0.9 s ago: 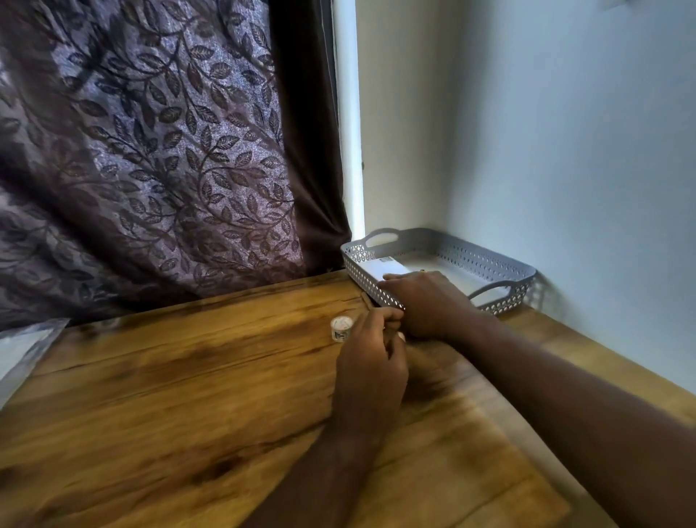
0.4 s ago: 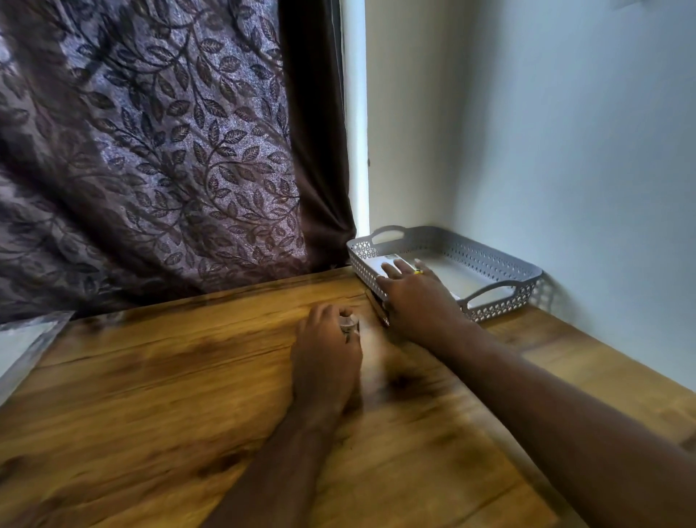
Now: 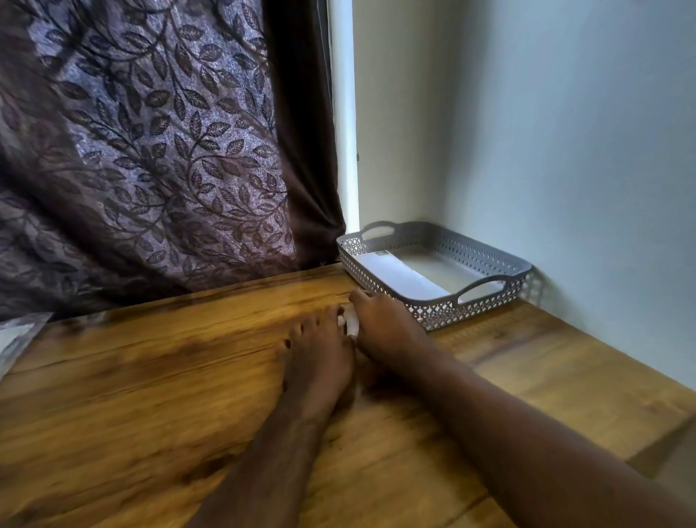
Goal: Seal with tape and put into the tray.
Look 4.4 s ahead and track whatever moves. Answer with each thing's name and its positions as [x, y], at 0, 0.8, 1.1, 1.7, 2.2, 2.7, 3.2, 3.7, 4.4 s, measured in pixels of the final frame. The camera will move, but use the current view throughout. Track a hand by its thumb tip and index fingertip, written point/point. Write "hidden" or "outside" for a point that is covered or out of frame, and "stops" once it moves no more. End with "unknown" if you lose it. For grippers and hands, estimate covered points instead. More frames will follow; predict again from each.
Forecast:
small tape roll: [324, 319] [298, 315] [281, 307] [331, 309] [424, 351] [423, 354] [425, 354] [438, 353] [466, 331]
brown pen: [355, 307] [334, 319] [324, 321] [371, 351] [465, 327] [464, 326] hidden hidden hidden
left hand: [350, 326]/[340, 306] [310, 304]/[290, 290] [297, 297]/[271, 291] [344, 303]/[339, 299] [439, 368]/[430, 326] [430, 372]/[427, 332] [430, 370]/[427, 330] [427, 369]/[428, 309] [412, 356]/[408, 314]
right hand: [355, 319]/[356, 308] [357, 322]/[355, 314] [336, 327]/[344, 318] [387, 352]/[382, 340] [477, 320]/[471, 319] [479, 314]/[475, 312] [463, 332]/[456, 328] [441, 369]/[438, 337] [450, 340]/[478, 328]

